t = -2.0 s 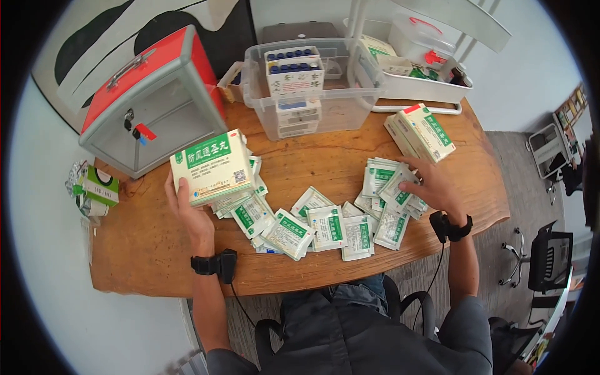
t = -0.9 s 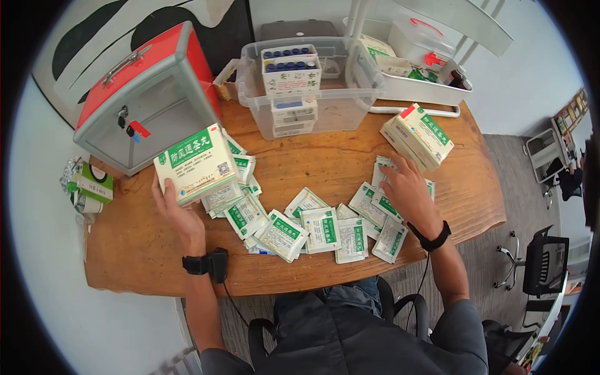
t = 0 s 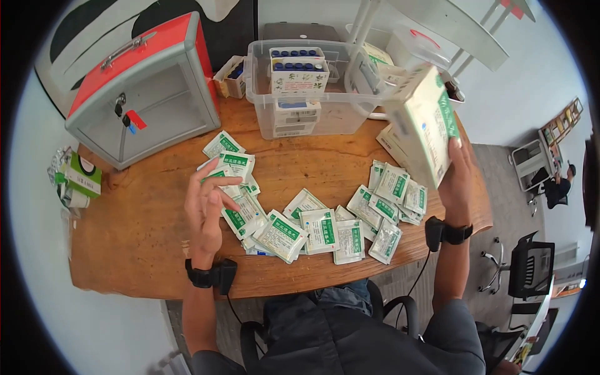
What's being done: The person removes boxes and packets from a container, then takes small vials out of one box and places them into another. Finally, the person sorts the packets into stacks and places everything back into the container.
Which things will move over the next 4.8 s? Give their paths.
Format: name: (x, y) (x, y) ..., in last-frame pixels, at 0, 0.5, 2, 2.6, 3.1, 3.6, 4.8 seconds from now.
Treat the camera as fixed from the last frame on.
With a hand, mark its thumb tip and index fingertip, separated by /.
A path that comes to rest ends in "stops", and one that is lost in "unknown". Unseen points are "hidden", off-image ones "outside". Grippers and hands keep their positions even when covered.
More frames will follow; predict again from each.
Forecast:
green and cream medicine box: (426, 124) (326, 176) (206, 183) (267, 206) (435, 130) (421, 133) (426, 130)
green and white packet: (244, 215) (244, 215) (244, 215) hidden hidden hidden (253, 207)
left hand: (214, 190)/(215, 160) (253, 207)/(233, 162) (153, 194)/(185, 159) (217, 225)/(234, 182) (256, 222)/(252, 164) (258, 219)/(260, 171) (277, 222)/(272, 190)
right hand: (439, 143)/(429, 126) (363, 169)/(349, 163) (380, 191)/(381, 179) (321, 224)/(310, 191) (456, 139)/(452, 130) (442, 140)/(433, 137) (374, 224)/(373, 197)

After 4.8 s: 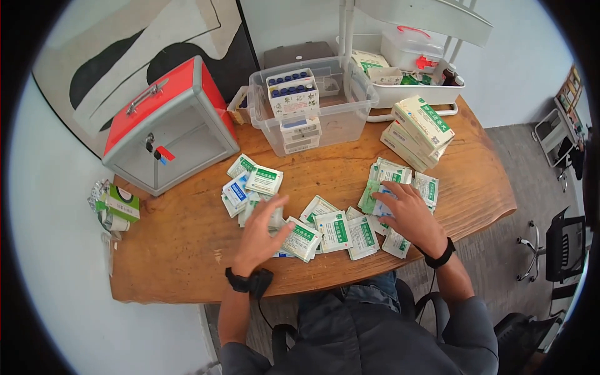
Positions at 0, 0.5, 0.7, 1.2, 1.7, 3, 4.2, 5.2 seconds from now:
white floral vial box: (293, 94) (293, 94) (293, 94) (293, 94) (293, 94) (293, 94) (291, 98) (314, 176)
bunch of dark vials: (292, 85) (292, 85) (292, 85) (292, 85) (292, 85) (292, 85) (285, 89) (317, 164)
blue and white packet: (385, 202) (329, 228) (313, 239) (314, 235) hidden (333, 238) stops
green and white packet: (272, 216) (302, 214) (300, 210) (299, 211) (290, 230) (297, 228) stops
left hand: (292, 226)/(285, 199) (299, 199)/(300, 179) (293, 189)/(286, 171) (285, 194)/(271, 174) (283, 210)/(265, 183) (265, 208)/(246, 184) (261, 199)/(250, 178) (280, 206)/(257, 165)
right hand: (382, 220)/(377, 195) (333, 245)/(318, 216) (306, 261)/(293, 213) (308, 255)/(295, 206) (304, 272)/(287, 228) (369, 171)/(365, 124) (302, 111)/(281, 74) (324, 201)/(320, 146)

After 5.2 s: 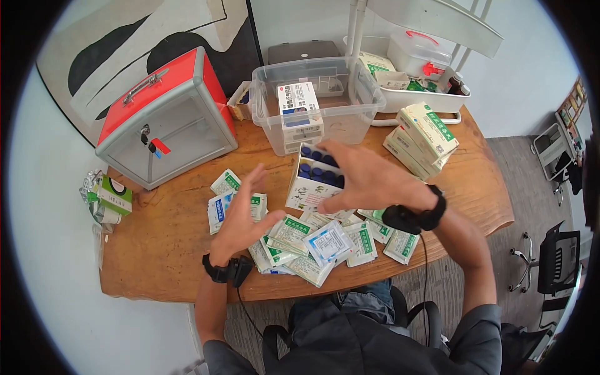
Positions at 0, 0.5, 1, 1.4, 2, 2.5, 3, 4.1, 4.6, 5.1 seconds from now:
white floral vial box: (316, 180) (300, 179) (290, 178) (288, 178) (298, 176) (291, 177) (276, 177) (272, 168) (293, 173) (302, 180)
bunch of dark vials: (320, 167) (307, 162) (310, 165) (313, 167) (316, 171) (321, 187) (318, 186) (319, 181) (308, 180) (308, 180)
left hand: (278, 208)/(256, 164) (295, 204)/(280, 164) (294, 193)/(266, 158) (286, 182)/(267, 157) (294, 179)/(272, 153) (283, 177)/(267, 158) (268, 177)/(256, 158) (244, 166)/(260, 159) (273, 182)/(279, 160) (293, 197)/(278, 154)
right hand: (325, 206)/(323, 148) (299, 196)/(307, 157) (283, 182)/(290, 171) (288, 170)/(286, 169) (311, 170)/(300, 168) (321, 172)/(319, 163) (327, 175)/(325, 164) (333, 170)/(330, 161) (319, 181)/(317, 166) (319, 188)/(321, 174)

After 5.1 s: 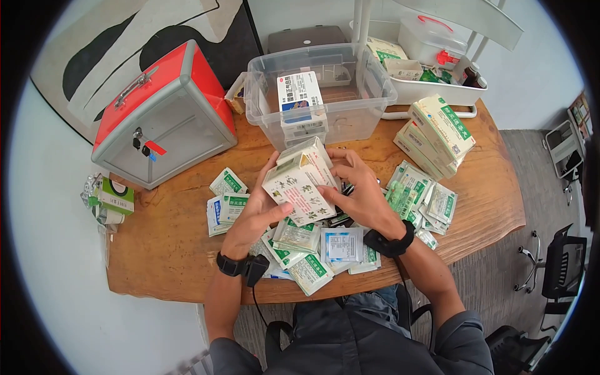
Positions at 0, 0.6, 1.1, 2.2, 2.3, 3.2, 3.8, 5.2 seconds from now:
white floral vial box: (302, 185) (314, 179) (313, 183) (234, 162) (233, 161) (229, 157) stops
white and blue medicine box: (301, 98) (301, 98) (301, 98) (301, 98) (301, 98) (298, 97) (302, 97) (306, 170)
left hand: (291, 205)/(277, 155) (306, 205)/(304, 174) (304, 207)/(278, 150) (231, 181)/(208, 151) (230, 182)/(206, 151) (212, 181)/(205, 168) (230, 178)/(210, 153) (274, 217)/(218, 168)
right hand: (320, 193)/(323, 177) (322, 190)/(322, 174) (319, 216)/(316, 157) (327, 190)/(327, 162) (326, 190)/(326, 162) (300, 85)/(308, 65) (300, 94)/(306, 76) (339, 159)/(340, 154)

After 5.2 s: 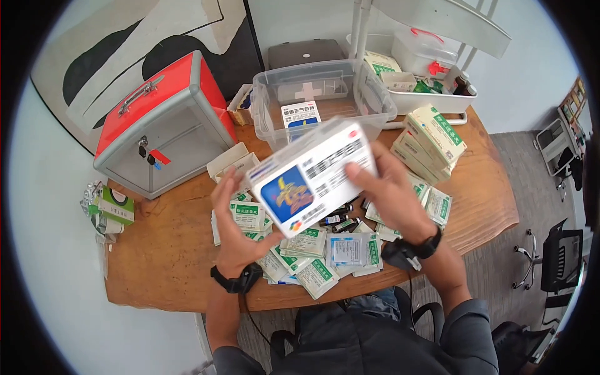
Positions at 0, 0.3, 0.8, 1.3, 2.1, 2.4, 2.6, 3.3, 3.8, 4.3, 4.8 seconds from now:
white and blue medicine box: (313, 178) (291, 197) (283, 200) (218, 188) (261, 186) (279, 191) (293, 198) (321, 178) (442, 167) (476, 198) (464, 195)
plastic tray of vials: hidden hidden (332, 190) (333, 180) (337, 182) (341, 179) (333, 183) stops
left hand: (284, 223)/(231, 176) (298, 233)/(247, 177) (285, 232)/(234, 176) (189, 223)/(182, 190) (241, 221)/(216, 176) (264, 227)/(234, 179) (283, 237)/(243, 178) (296, 231)/(258, 174) (284, 214)/(272, 184) (284, 208)/(275, 186) (281, 207)/(276, 187)
right hand: (347, 166)/(346, 162) (321, 179)/(317, 175) (336, 174)/(325, 174) (348, 164)/(348, 157) (350, 162)/(360, 169) (354, 162)/(362, 151) (349, 174)/(350, 163) (360, 167)/(356, 156) (474, 176)/(469, 172) (490, 210)/(487, 205) (465, 218)/(462, 209)

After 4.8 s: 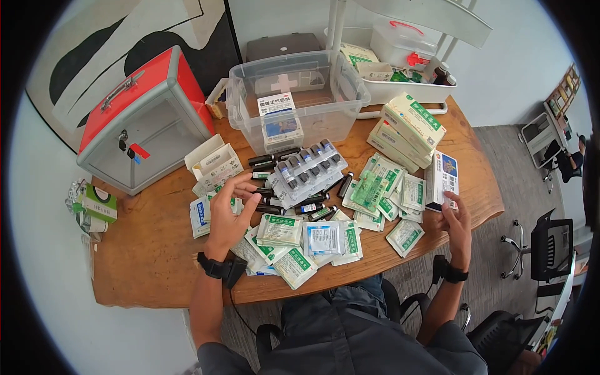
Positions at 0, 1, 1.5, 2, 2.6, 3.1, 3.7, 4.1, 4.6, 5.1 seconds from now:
white and blue medicine box: (279, 120) (279, 120) (279, 120) (279, 120) (279, 114) (276, 111) (273, 103) (249, 83) (256, 203) (196, 193)
green and white packet: (405, 237) (383, 204) hidden hidden hidden hidden hidden hidden hidden hidden
left hand: (256, 196)/(251, 176) (258, 198)/(252, 179) (259, 200)/(251, 180) (258, 199)/(251, 180) (255, 202)/(249, 180) (253, 202)/(246, 179) (258, 205)/(251, 183) (260, 210)/(226, 167) (261, 238)/(209, 165) (162, 226)/(165, 184)
right hand: (446, 204)/(443, 196) (377, 226)/(386, 212) (365, 205)/(371, 182) (286, 108)/(292, 89) (284, 122)/(279, 103) (282, 118)/(271, 90) (273, 105)/(271, 85) (291, 61)/(311, 45) (292, 184)/(280, 190) (304, 179)/(312, 159)

